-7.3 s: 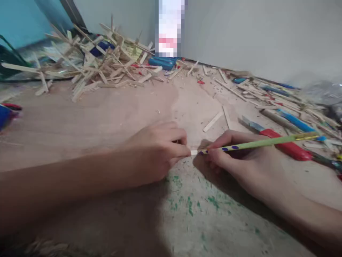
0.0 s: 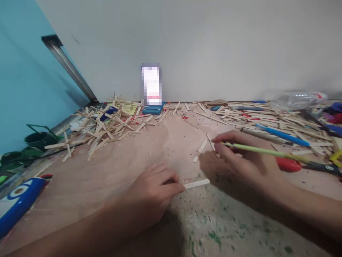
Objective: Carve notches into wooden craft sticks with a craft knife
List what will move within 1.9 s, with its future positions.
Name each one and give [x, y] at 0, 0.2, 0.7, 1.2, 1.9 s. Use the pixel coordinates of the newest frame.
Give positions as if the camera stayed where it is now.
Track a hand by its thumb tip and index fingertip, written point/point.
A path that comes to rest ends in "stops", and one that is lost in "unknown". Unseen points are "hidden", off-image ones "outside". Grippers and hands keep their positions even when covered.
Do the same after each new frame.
yellow-green pencil with blue dots: [258, 150] [243, 142] [214, 141] stops
wooden craft stick: [194, 184] [197, 184] [188, 173] [185, 173] [170, 157]
left hand: [171, 184]/[183, 195] [171, 186]/[184, 193] [169, 178]/[177, 184] [173, 177]/[175, 176] [165, 156]/[161, 144]
right hand: [215, 139]/[211, 142] [222, 132]/[218, 132] [241, 147]/[241, 144] [249, 155]/[249, 146] [273, 147]/[275, 136]

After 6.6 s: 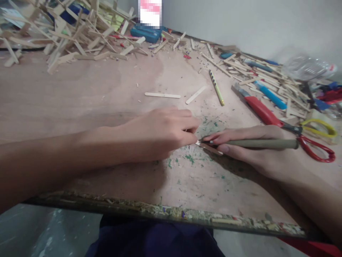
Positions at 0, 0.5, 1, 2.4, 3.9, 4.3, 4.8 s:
left hand: [184, 133]/[184, 148] [188, 137]/[183, 148] [185, 139]/[179, 150] [189, 141]/[180, 149] [186, 138]/[183, 150] [184, 137]/[183, 150] [187, 139]/[181, 148]

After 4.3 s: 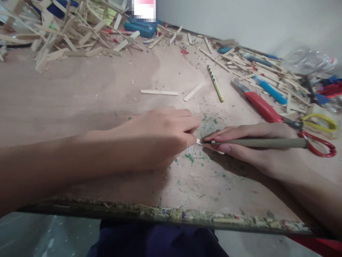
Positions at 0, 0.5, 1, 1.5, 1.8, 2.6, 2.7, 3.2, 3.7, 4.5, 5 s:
wooden craft stick: [205, 145] [204, 144] [203, 144] [203, 144] [203, 144] [205, 144] [204, 145] [206, 153] [201, 151] stops
gray-green craft knife: [255, 143] [256, 147] [259, 149] [262, 149] [262, 149] [274, 148] [276, 146] [270, 144] [262, 149] [263, 156] [267, 155]
left hand: [182, 136]/[182, 149] [186, 138]/[180, 147] [184, 138]/[179, 147] [181, 138]/[180, 148] [181, 138]/[180, 148] [184, 140]/[184, 147] [183, 143]/[186, 150] [198, 152]/[201, 154] [199, 172]/[209, 138] stops
right hand: [212, 146]/[210, 140] [212, 147]/[212, 146] [216, 148]/[218, 152] [215, 147]/[219, 152] [216, 147]/[219, 153] [226, 144]/[227, 150] [226, 144]/[227, 150] [224, 143]/[221, 147] [218, 151]/[214, 153] [217, 154]/[222, 161] [220, 151]/[223, 157]

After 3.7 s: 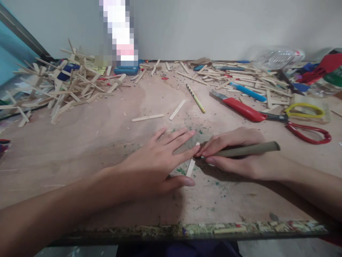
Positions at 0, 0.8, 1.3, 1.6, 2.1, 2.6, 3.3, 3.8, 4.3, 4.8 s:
wooden craft stick: [192, 162] [191, 163] [192, 162] [181, 158] [182, 152] [187, 162] [189, 166] stops
gray-green craft knife: [238, 151] [239, 158] [241, 157] [244, 150] [239, 139] [238, 148] [232, 148] [231, 148] stops
left hand: [193, 183]/[198, 147] [193, 181]/[197, 146] [193, 181]/[197, 146] [201, 187]/[186, 140] [185, 160]/[169, 168] [190, 178]/[191, 142] [193, 178]/[193, 144] stops
right hand: [203, 160]/[201, 162] [202, 163]/[208, 169] [203, 160]/[207, 165] [206, 157]/[208, 161] [207, 143]/[206, 147] [201, 149]/[198, 151] [196, 155]/[195, 154] unknown

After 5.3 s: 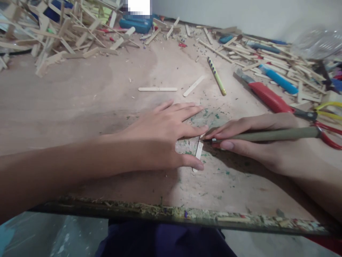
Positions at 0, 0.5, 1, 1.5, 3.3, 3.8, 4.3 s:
left hand: [202, 166]/[206, 130] [203, 168]/[207, 130] [202, 163]/[207, 129] [202, 166]/[207, 128] [208, 174]/[205, 132] [209, 173]/[206, 132] [211, 172]/[206, 131]
right hand: [212, 143]/[211, 140] [214, 142]/[214, 140] [212, 142]/[213, 141] [212, 142]/[213, 142] [211, 129]/[223, 156] unknown

